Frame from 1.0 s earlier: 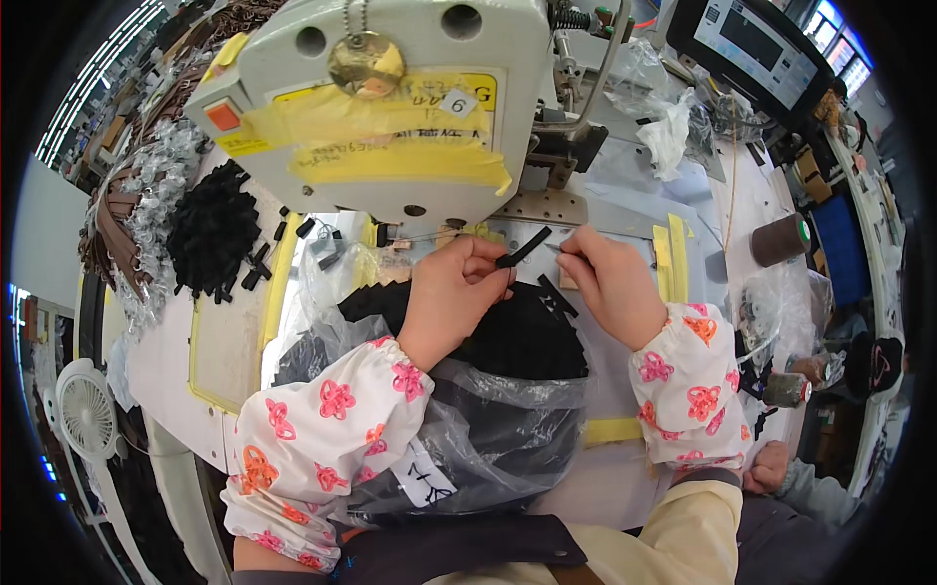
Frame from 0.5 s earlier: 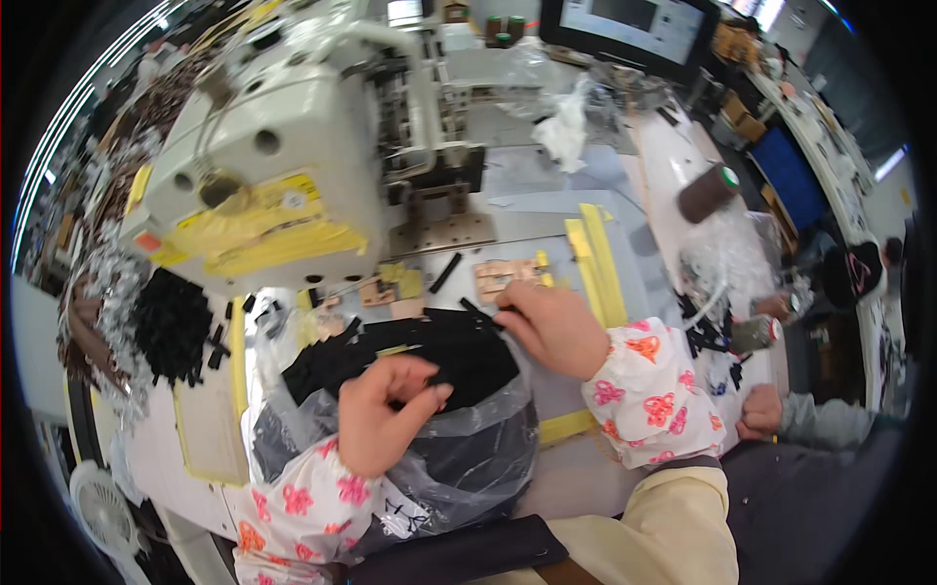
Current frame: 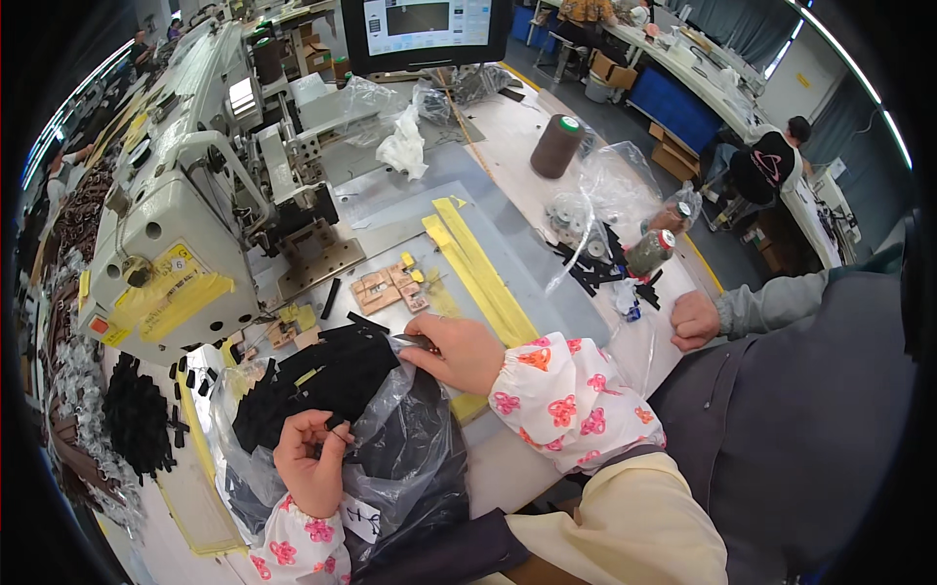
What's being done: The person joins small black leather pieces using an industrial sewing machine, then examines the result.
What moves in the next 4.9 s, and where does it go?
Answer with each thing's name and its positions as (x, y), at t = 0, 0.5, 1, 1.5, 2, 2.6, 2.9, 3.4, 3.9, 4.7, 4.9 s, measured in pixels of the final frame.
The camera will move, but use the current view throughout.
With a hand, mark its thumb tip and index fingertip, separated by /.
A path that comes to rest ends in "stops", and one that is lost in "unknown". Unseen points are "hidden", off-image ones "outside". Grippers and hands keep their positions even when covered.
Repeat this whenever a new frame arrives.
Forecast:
thread snips with red and black handles: (414, 342) (479, 309) (516, 323) stops
small black leather piece: (335, 421) (649, 455) hidden hidden hidden hidden hidden hidden hidden (523, 332) (579, 335)
left hand: (348, 429)/(331, 418) (486, 390)/(484, 372) (436, 366)/(436, 352) (471, 404)/(441, 339) (603, 500)/(654, 498) outside/(598, 529) unknown
right hand: (409, 354)/(418, 337) (485, 319)/(491, 310) (437, 358)/(438, 344) (439, 343)/(444, 339) (434, 345)/(437, 341) (436, 343)/(439, 338) (444, 346)/(444, 341) (441, 345)/(443, 341) (440, 348)/(442, 342) (486, 293)/(480, 297) (499, 311)/(493, 308)

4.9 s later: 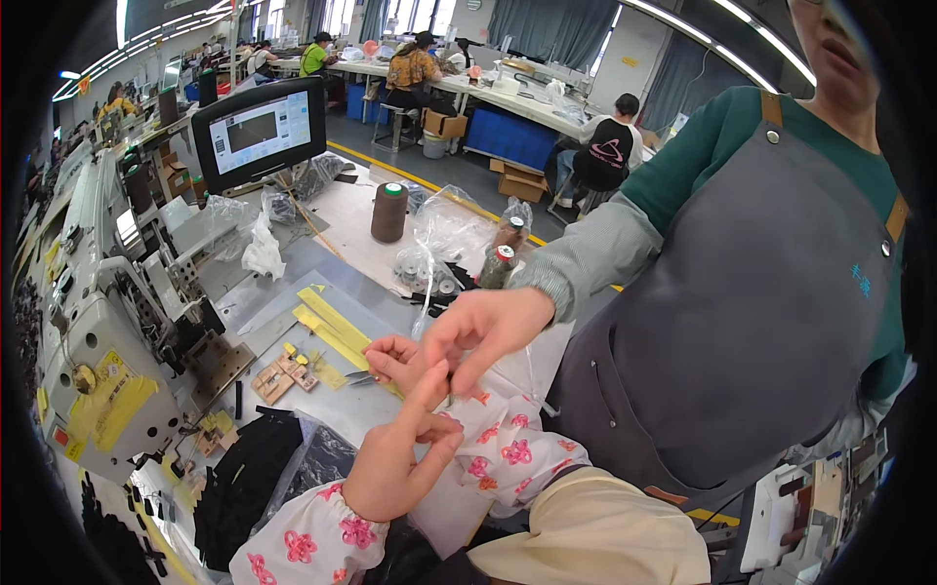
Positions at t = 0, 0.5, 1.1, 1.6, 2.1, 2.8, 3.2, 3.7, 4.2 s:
thread snips with red and black handles: (359, 377) (359, 377) (359, 377) (359, 377) (359, 377) (359, 377) (362, 370) (446, 325) (418, 405)
small black leather piece: (410, 347) (522, 308) stops
left hand: (450, 445)/(433, 374) (476, 468)/(451, 400) (435, 427)/(425, 367) (410, 426)/(407, 390) (415, 431)/(417, 394) (406, 445)/(412, 405) outside outside outside
right hand: (376, 370)/(371, 369) (356, 362)/(353, 364) (357, 372)/(358, 370) (356, 410)/(354, 407) (366, 415)/(362, 410) (368, 414)/(366, 409) (391, 382)/(382, 365) (436, 345)/(432, 342) (477, 450)/(471, 427)

